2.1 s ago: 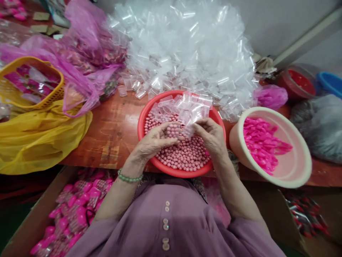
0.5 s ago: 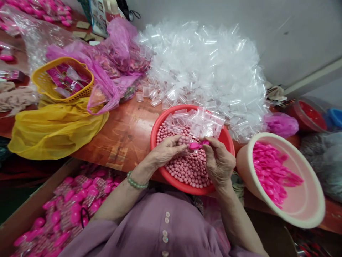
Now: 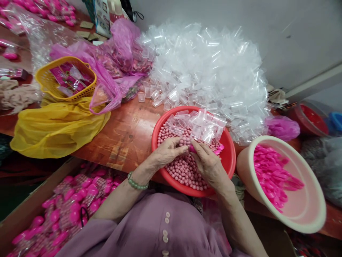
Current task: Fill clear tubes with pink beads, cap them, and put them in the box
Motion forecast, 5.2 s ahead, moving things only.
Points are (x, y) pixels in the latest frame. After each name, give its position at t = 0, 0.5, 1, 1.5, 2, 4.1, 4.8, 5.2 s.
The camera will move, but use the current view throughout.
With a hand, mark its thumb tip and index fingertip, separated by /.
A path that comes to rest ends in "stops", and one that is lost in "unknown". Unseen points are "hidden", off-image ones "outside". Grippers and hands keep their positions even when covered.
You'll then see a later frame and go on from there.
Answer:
clear plastic tube: (184, 143) (188, 146) (189, 147) (186, 147) (186, 146) (164, 188) hidden hidden
pink plastic cap: (192, 148) (199, 141) (202, 149) (193, 141) (191, 140) (164, 178) hidden hidden
left hand: (195, 149)/(194, 147) (194, 152)/(192, 154) (193, 152)/(191, 155) (196, 154)/(196, 151) (194, 150)/(194, 151) (163, 176)/(167, 165) (85, 185)/(83, 187) (170, 154)/(173, 144)
right hand: (193, 152)/(187, 139) (198, 145)/(197, 138) (204, 154)/(199, 148) (193, 143)/(193, 136) (193, 144)/(193, 137) (164, 193)/(164, 173) (188, 149)/(189, 142) (194, 152)/(192, 140)

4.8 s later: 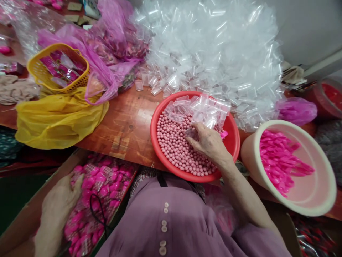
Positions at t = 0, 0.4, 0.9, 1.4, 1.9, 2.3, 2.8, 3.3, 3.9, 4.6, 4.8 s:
clear plastic tube: (191, 133) (196, 133) (194, 143) (203, 142) (193, 140) (192, 136) (197, 135) stops
left hand: (90, 173)/(89, 174) (168, 141)/(171, 131) (194, 170)/(187, 136) (183, 145)/(191, 131) (187, 141)/(195, 131) (199, 147)/(196, 122) (198, 142)/(198, 134) (197, 141)/(194, 143) (200, 139)/(193, 136) (203, 139)/(200, 134) (205, 144)/(201, 136)
right hand: (188, 137)/(190, 130) (194, 138)/(191, 127) (194, 133)/(198, 138) (202, 146)/(202, 142) (191, 145)/(192, 142) (189, 143)/(190, 133) (194, 142)/(191, 135) (195, 142)/(192, 133) (212, 133)/(217, 135) (223, 138)/(219, 138) (222, 133)/(221, 136)

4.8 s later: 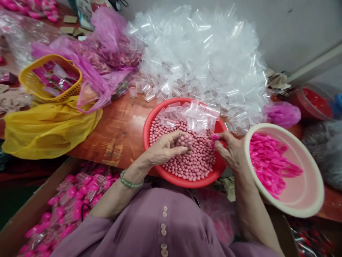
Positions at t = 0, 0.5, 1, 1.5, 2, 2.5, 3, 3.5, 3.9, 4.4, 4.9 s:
clear plastic tube: (184, 141) (174, 143) (176, 142) (176, 143) (176, 142) (176, 142) (178, 143) (179, 144) (176, 143) (175, 141) (175, 140)
pink plastic cap: (215, 138) (183, 137) (189, 140) (179, 134) (184, 133) (186, 139) (188, 141) (188, 139) (185, 140) (184, 137) (187, 132)
left hand: (193, 150)/(190, 142) (188, 149)/(186, 144) (186, 147)/(182, 144) (187, 149)/(186, 142) (186, 148)/(186, 143) (186, 148)/(180, 146) (185, 148)/(181, 147) (186, 150)/(185, 148) (187, 146)/(179, 147) (186, 145)/(179, 146) (184, 143)/(181, 144)
right hand: (212, 138)/(211, 140) (190, 139)/(185, 135) (197, 143)/(189, 140) (187, 136)/(180, 134) (191, 136)/(185, 133) (192, 141)/(186, 139) (192, 141)/(189, 141) (192, 140)/(188, 138) (192, 143)/(186, 140) (193, 140)/(186, 135) (194, 138)/(187, 132)

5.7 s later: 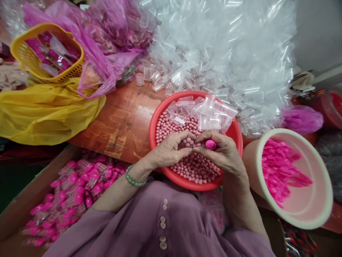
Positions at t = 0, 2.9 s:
clear plastic tube: (189, 143) (194, 136)
left hand: (195, 151)/(196, 146) (201, 141)/(205, 137)

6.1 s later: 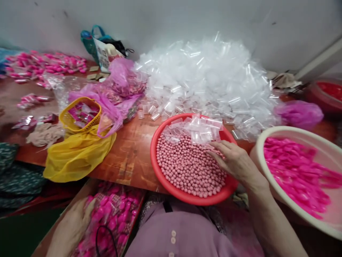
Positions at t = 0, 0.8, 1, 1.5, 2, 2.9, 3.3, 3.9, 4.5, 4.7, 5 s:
clear plastic tube: hidden hidden hidden hidden (186, 152) (174, 144) (178, 147) (177, 147) (176, 146) (179, 148) (182, 150)
clear plastic tube: hidden hidden hidden hidden (209, 153) (194, 155) (197, 152) (194, 161) (189, 155) stops
left hand: (95, 199)/(98, 196) (178, 145)/(181, 141) (179, 149)/(180, 146) (179, 150)/(177, 154) (191, 164)/(195, 154) (183, 150)/(181, 138) (184, 154)/(181, 143) (184, 153)/(180, 147) (181, 149)/(181, 140) (184, 155)/(184, 143) (184, 150)/(186, 140)
right hand: (210, 150)/(207, 144) (193, 142)/(192, 134) (194, 145)/(191, 141) (205, 154)/(200, 150) (206, 158)/(204, 147) (194, 162)/(189, 150) (193, 158)/(193, 145) (194, 162)/(194, 162) (190, 163)/(189, 159) (188, 162)/(186, 158) (186, 160)/(182, 154)

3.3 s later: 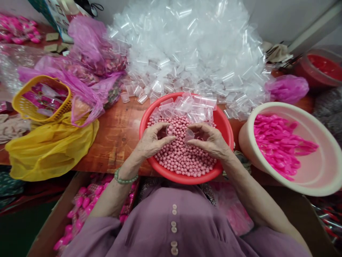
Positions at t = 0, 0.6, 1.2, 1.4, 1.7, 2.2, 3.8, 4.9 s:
clear plastic tube: (170, 131) (168, 131) (168, 130) (171, 132) (174, 134) (163, 129) (193, 147) (188, 153)
clear plastic tube: (190, 135) (187, 145) (182, 139) (181, 140) (180, 139) (206, 131) hidden hidden
handful of pink caps: hidden hidden hidden hidden hidden hidden (265, 144) (206, 131)
left hand: (176, 138)/(173, 127) (176, 137)/(172, 131) (173, 133)/(172, 123) (176, 139)/(176, 126) (176, 133)/(178, 123) (169, 130)/(168, 125) (198, 158)/(200, 142) (195, 153)/(198, 150)
right hand: (186, 141)/(186, 128) (187, 145)/(187, 145) (183, 147)/(182, 143) (181, 146)/(178, 142) (179, 144)/(174, 138) (203, 137)/(199, 133) (254, 145)/(258, 149) (200, 142)/(195, 135)

